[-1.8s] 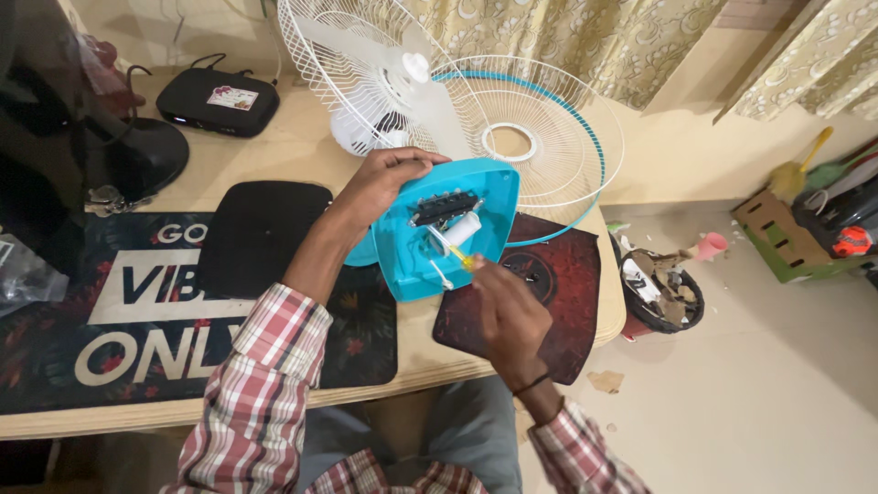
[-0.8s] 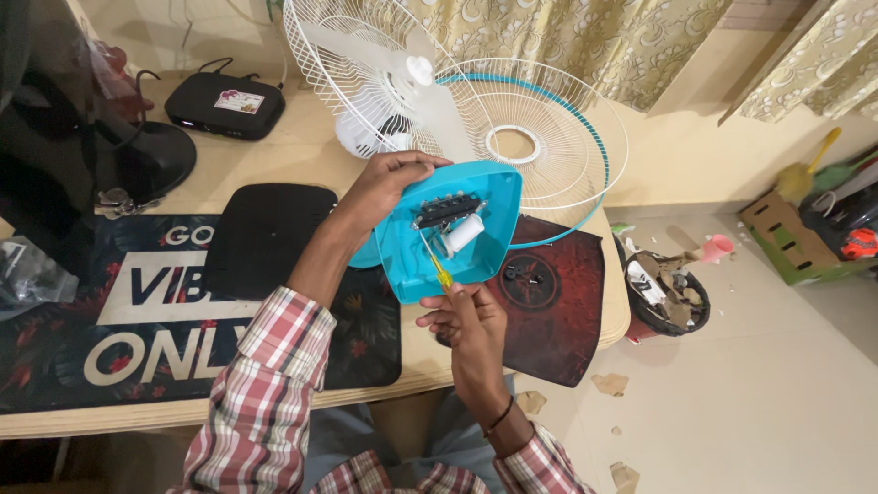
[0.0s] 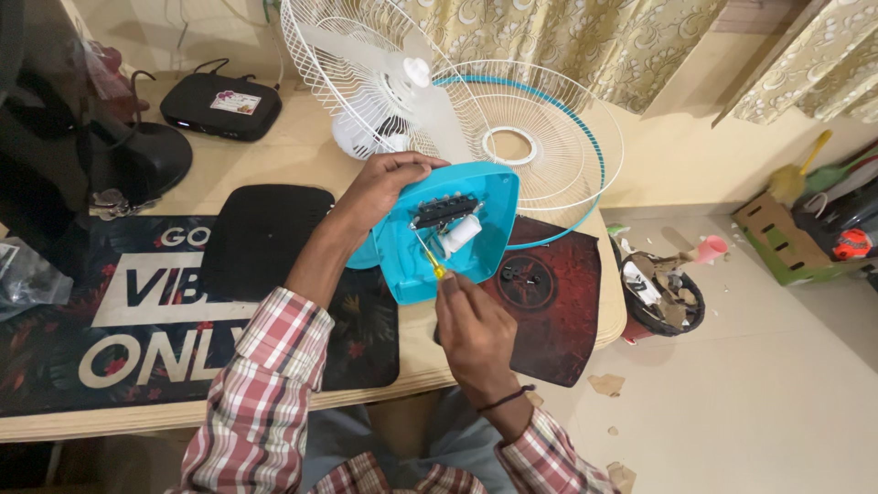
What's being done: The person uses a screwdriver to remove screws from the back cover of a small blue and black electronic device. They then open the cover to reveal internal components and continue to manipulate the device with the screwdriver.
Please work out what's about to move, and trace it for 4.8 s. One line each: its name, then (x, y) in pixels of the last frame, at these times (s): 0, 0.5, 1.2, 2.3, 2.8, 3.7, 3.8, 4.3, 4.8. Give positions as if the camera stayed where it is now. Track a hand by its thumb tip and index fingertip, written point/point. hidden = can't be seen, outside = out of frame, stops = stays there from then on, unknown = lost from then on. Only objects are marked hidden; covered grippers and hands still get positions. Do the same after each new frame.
yellow-handled screwdriver: (436, 265) (438, 263) (483, 281) (558, 267) stops
small metal screw: hidden hidden hidden hidden hidden (408, 235) (409, 235) (426, 246) (558, 267)
right hand: (440, 290)/(446, 280) (443, 288)/(450, 274) (477, 287)/(490, 276) (562, 268)/(574, 252) (417, 243)/(431, 232) (408, 240)/(411, 233) (408, 241)/(411, 234) (427, 251)/(432, 246) (560, 274)/(564, 269)

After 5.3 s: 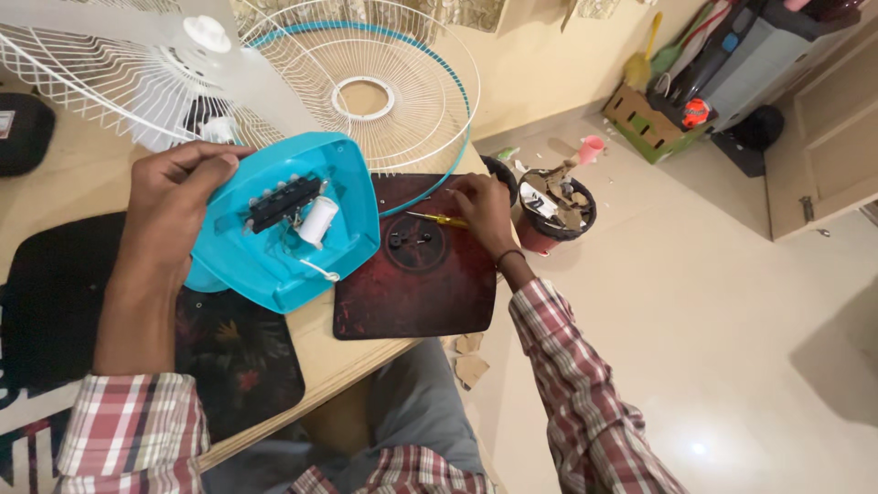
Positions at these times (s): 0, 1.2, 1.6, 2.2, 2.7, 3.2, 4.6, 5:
yellow-handled screwdriver: (442, 220) (442, 220) (442, 220) (445, 233) (455, 217) (383, 220) (354, 229) (353, 229)
small metal screw: (450, 191) (434, 200) (434, 200) (434, 200) hidden hidden hidden hidden
left hand: (233, 160)/(251, 155) (229, 154)/(224, 148) (183, 174)/(202, 163) (211, 240)/(197, 213) (314, 195)/(290, 117) (295, 220)/(294, 135) (283, 213)/(272, 153) (285, 214)/(273, 153)
right hand: (451, 192)/(456, 187) (427, 231)/(425, 222) (445, 236)/(454, 209) (453, 244)/(456, 236) (468, 233)/(469, 230) (403, 232)/(389, 215) (371, 241)/(358, 217) (365, 239)/(356, 216)

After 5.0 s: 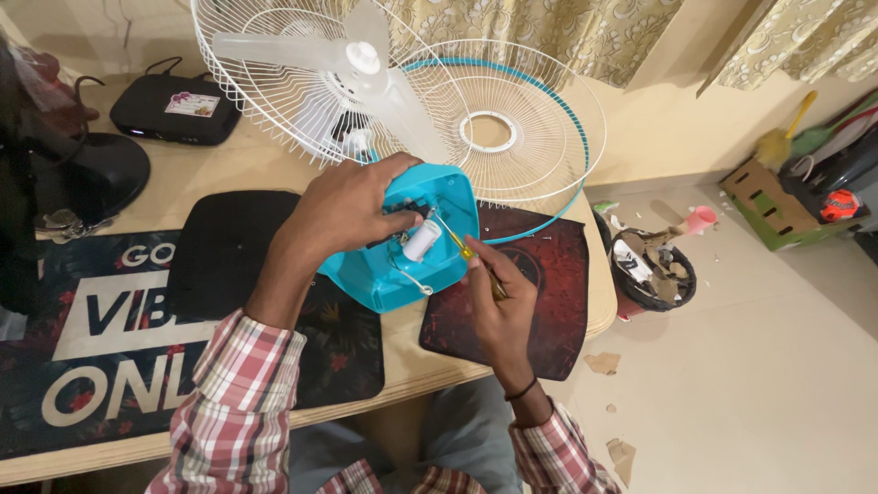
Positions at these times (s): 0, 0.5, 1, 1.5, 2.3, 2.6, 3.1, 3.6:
yellow-handled screwdriver: (466, 251) (459, 249) (452, 234) (458, 244) (463, 240) (461, 236) (465, 264) (458, 251)
right hand: (473, 263)/(469, 240) (467, 260)/(466, 238) (466, 261)/(457, 224) (467, 268)/(454, 223) (481, 252)/(454, 216) (468, 257)/(461, 223) (475, 269)/(453, 257) (467, 254)/(443, 244)

